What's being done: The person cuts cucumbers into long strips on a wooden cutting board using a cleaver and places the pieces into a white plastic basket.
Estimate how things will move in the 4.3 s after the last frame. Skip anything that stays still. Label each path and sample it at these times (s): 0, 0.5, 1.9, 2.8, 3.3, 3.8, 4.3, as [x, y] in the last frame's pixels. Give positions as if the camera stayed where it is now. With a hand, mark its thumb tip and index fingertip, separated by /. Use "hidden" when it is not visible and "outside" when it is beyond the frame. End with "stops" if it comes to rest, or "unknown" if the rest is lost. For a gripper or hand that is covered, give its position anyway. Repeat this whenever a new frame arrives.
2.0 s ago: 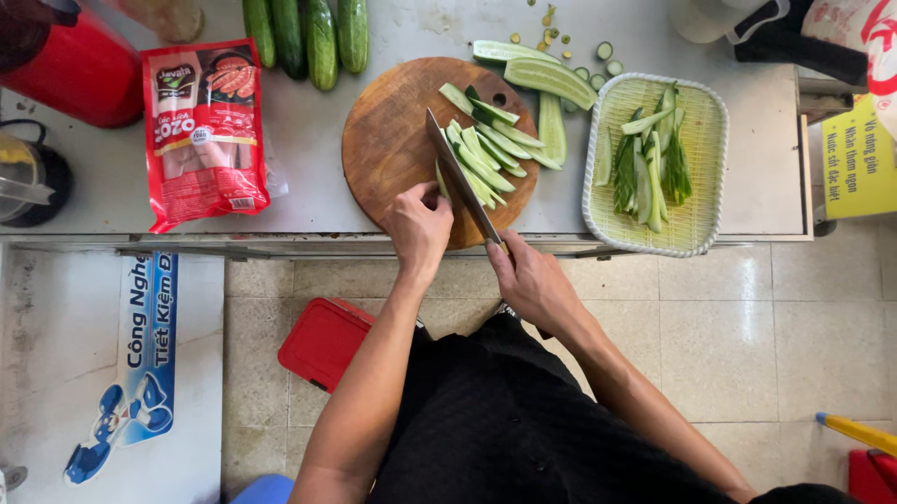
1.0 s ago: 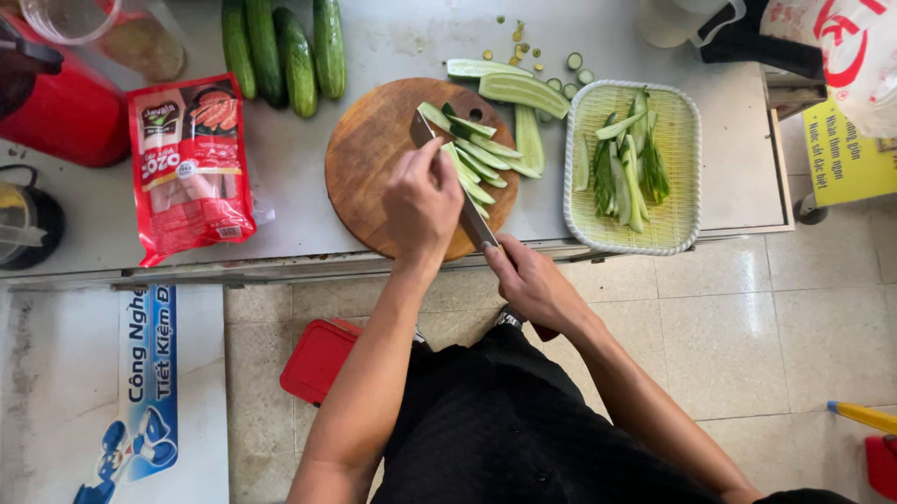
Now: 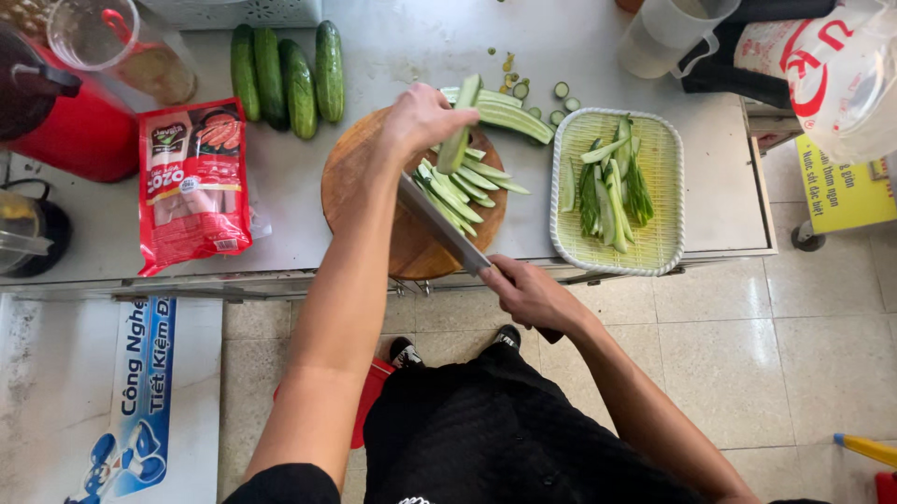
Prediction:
steel cleaver with wooden handle: [448, 232] [449, 187] [428, 204] [431, 203] [429, 208] [446, 211] [444, 208]
pale lengthwise cucumber slab: [458, 123] [410, 211] [421, 213] [423, 217] [420, 214] [422, 213] [425, 209]
left hand: [472, 120]/[451, 130] [400, 226]/[422, 207] [423, 216]/[416, 183] [420, 219]/[414, 187] [418, 215]/[414, 191] [414, 217]/[410, 194] [429, 214]/[419, 187]
right hand: [484, 271]/[485, 281] [474, 242]/[474, 237] [456, 258]/[461, 250] [462, 257]/[467, 252] [465, 262]/[467, 251] [478, 262]/[481, 260] [475, 262]/[478, 249]

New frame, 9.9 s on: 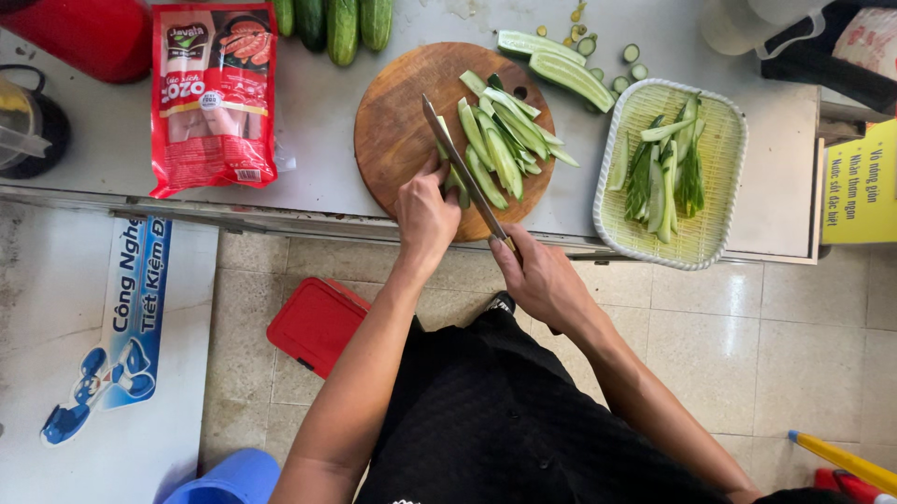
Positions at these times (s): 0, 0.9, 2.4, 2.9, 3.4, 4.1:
steel cleaver with wooden handle: [465, 176] [468, 177] [476, 197] [461, 183] stops
left hand: [452, 187]/[452, 161] [452, 184]/[453, 158] [451, 190]/[450, 159] [451, 187]/[445, 175] stops
right hand: [494, 242]/[497, 236] [497, 245]/[501, 240] [504, 267]/[504, 254] [491, 248]/[493, 238] [494, 254]/[498, 244] [486, 249]/[489, 246]

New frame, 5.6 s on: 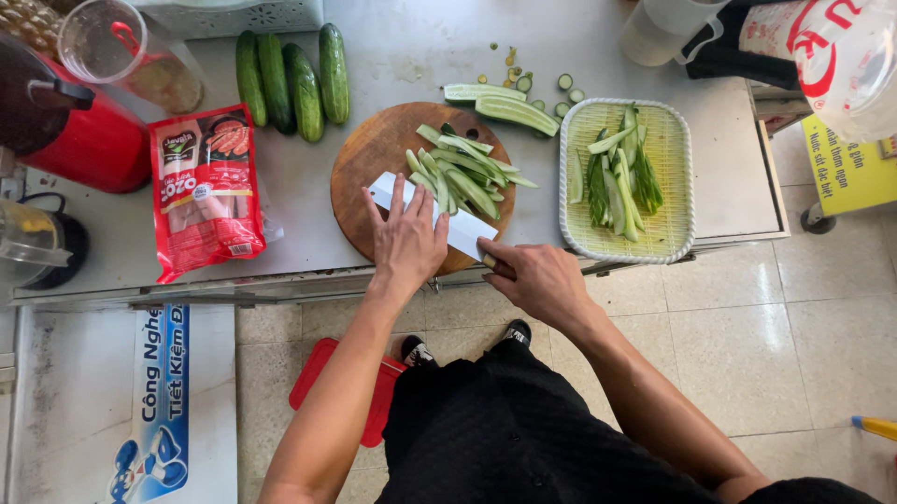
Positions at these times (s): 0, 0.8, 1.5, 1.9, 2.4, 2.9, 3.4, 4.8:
steel cleaver with wooden handle: [448, 224] [503, 165] [513, 172] [504, 174] [497, 192] [477, 180] [482, 209] [513, 223]
bunch of cucumber strips: [462, 172] [457, 182] [456, 187] [456, 196] [449, 195] [447, 196] [444, 195] [482, 150]
left hand: [443, 215]/[426, 190] [428, 195]/[397, 171] [430, 182]/[395, 163] [416, 170]/[380, 155] [501, 273]/[459, 181] [460, 239]/[411, 150] [429, 171]/[381, 150] [509, 173]/[493, 127]
right hand: [487, 277]/[482, 241] [536, 220]/[542, 193] [549, 235]/[553, 211] [545, 237]/[546, 212] [543, 243]/[541, 223] [532, 222]/[523, 199] [522, 261]/[516, 233] [540, 247]/[519, 254]

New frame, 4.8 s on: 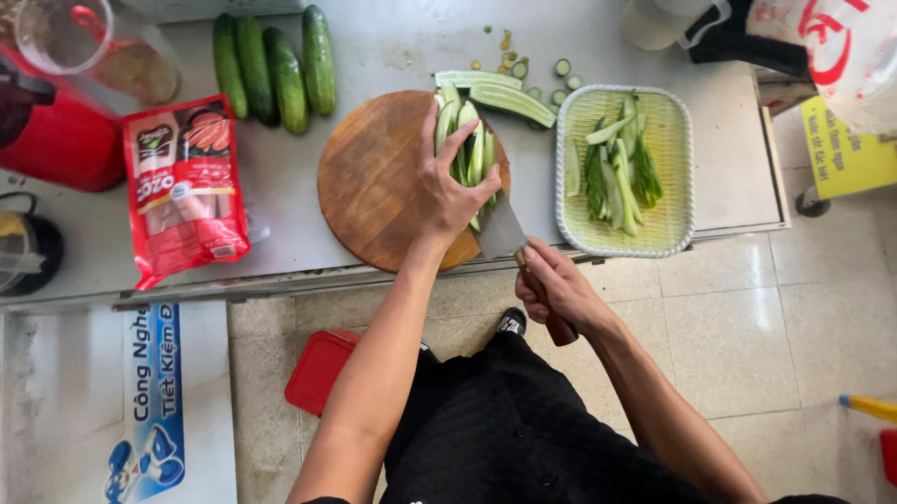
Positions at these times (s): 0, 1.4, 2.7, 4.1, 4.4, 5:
steel cleaver with wooden handle: [498, 224] [706, 190] [685, 164] [619, 158] [608, 154] [510, 149]
lengthwise cucumber slab: [475, 80] [475, 80] [475, 80] [439, 89] [443, 104] [417, 207]
lengthwise cucumber slab with dark skin edge: [513, 102] [513, 102] [513, 102] [496, 119] [497, 125] [428, 134]
bunch of cucumber strips: [464, 147] [631, 174] [596, 169] stops
single thin cucumber strip: [445, 233] [445, 233] [576, 204] hidden hidden hidden
left hand: [492, 171]/[474, 123] [668, 192]/[658, 148] [572, 218]/[553, 205] [472, 131]/[490, 97] [473, 124]/[498, 103] [387, 209]/[416, 180]
right hand: [525, 249]/[505, 256] [735, 252]/[696, 242] [685, 240]/[664, 229] [629, 232]/[616, 224] [620, 229]/[608, 219] [537, 224]/[530, 203]

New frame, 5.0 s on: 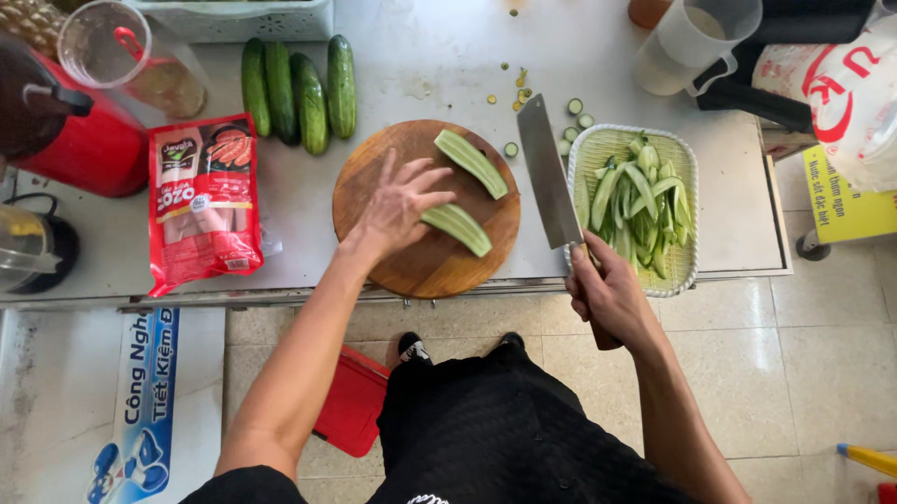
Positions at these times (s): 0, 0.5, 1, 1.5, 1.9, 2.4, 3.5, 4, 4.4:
steel cleaver with wooden handle: [551, 179] [452, 180] [434, 221] [448, 236] [444, 223] [445, 234] [446, 230] [436, 224] [433, 222]
lengthwise cucumber slab: [455, 227] [405, 225] [424, 227] stops
left hand: [423, 226]/[453, 200] [408, 213]/[393, 190] [424, 226]/[419, 210] [425, 224]/[423, 214] [424, 225]/[422, 209] [424, 226]/[423, 205] [424, 227]/[421, 204] [424, 221]/[423, 209] [424, 229]/[423, 212]
right hand: [573, 253]/[565, 231] [479, 268]/[486, 220] [469, 275]/[472, 260] [478, 285]/[481, 271] [478, 273]/[480, 262] [482, 287]/[482, 277] [483, 277]/[485, 277] [475, 275]/[477, 268] [469, 272]/[471, 271]

